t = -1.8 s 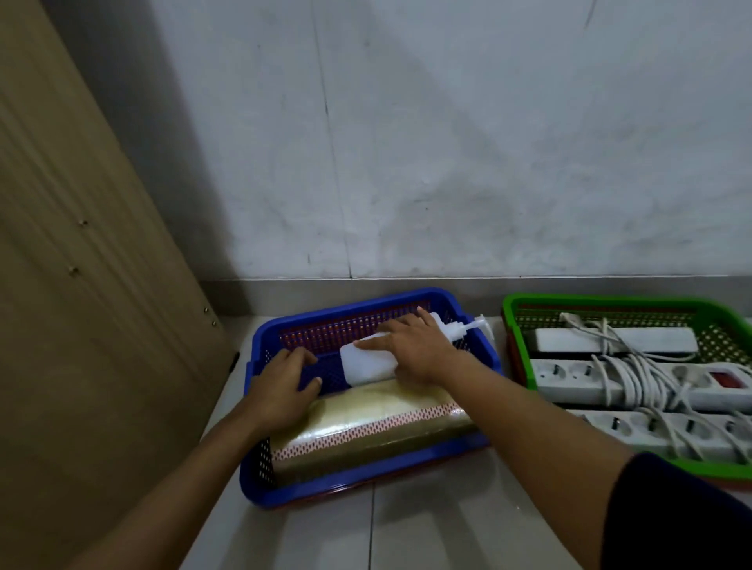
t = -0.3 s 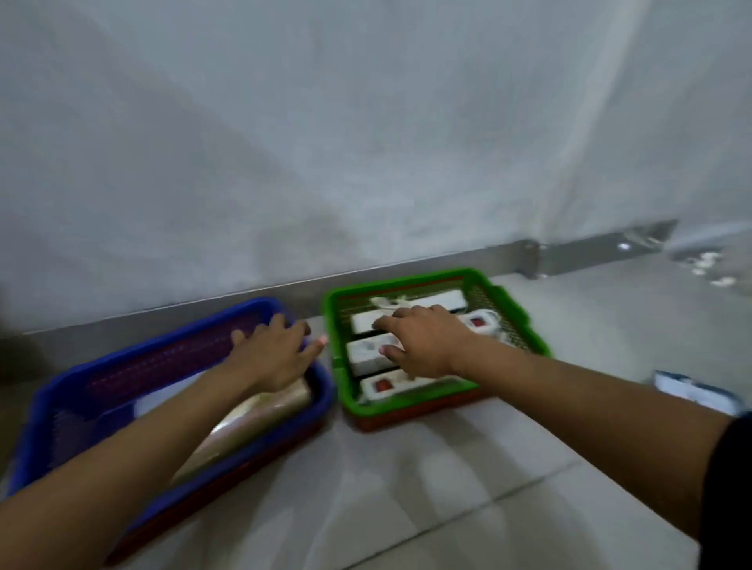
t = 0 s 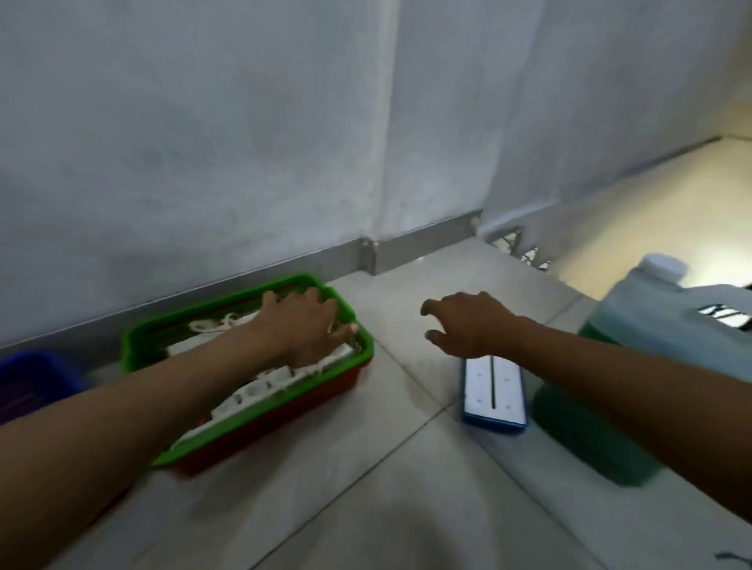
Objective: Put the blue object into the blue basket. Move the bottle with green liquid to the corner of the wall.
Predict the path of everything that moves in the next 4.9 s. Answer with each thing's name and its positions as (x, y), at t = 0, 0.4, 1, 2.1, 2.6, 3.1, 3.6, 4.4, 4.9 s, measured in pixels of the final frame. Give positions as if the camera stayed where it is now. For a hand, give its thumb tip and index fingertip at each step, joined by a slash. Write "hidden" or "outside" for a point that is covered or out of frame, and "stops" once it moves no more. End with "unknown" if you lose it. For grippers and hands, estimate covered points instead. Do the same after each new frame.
blue and white rectangular lamp: (493, 388) (502, 379) (482, 376) (1, 404) outside outside stops
jug of green liquid: (640, 376) (640, 376) (640, 376) (640, 376) (640, 376) (640, 376) (640, 376) (639, 418) (529, 337)
left hand: (357, 323)/(335, 314) (470, 377)/(445, 359) (461, 371)/(451, 383) outside outside (202, 314)/(185, 297) (602, 270)/(567, 259) (668, 293)/(658, 268) (525, 206)/(515, 201)
right hand: (424, 329)/(423, 306) (506, 375)/(513, 367) (482, 384)/(499, 385) (58, 417)/outside outside (225, 350)/(215, 303) (609, 262)/(632, 211) (684, 309)/(652, 276) (538, 222)/(517, 212)

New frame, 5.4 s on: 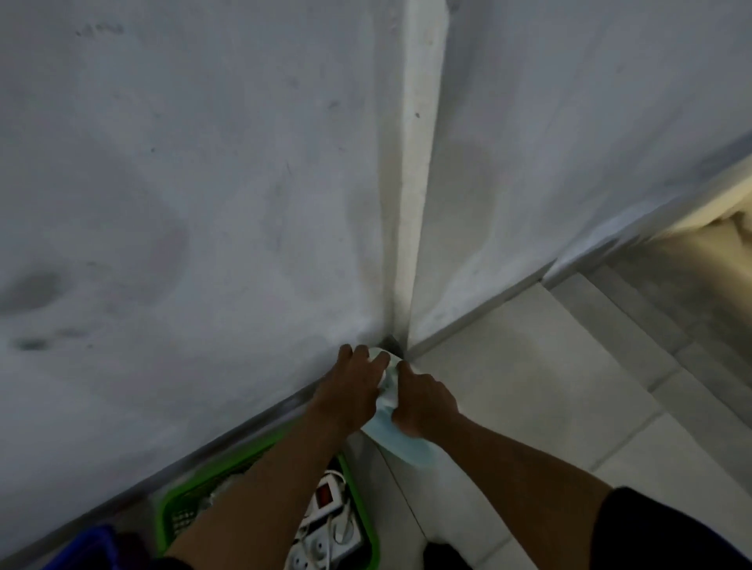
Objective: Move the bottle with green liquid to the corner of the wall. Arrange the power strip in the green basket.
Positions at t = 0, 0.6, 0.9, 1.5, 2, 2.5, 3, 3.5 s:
jug of green liquid: (394, 417) (366, 384) stops
green plastic basket: (270, 511) (270, 511) (270, 511) (270, 511) (269, 546) (257, 569) (246, 556) outside
left hand: (374, 387)/(382, 348) (344, 369)/(320, 345) (323, 371)/(295, 340) outside outside outside outside outside
right hand: (389, 405)/(400, 360) (339, 349)/(333, 348) (352, 347)/(333, 334) outside/(185, 563) outside outside outside/(288, 548) outside

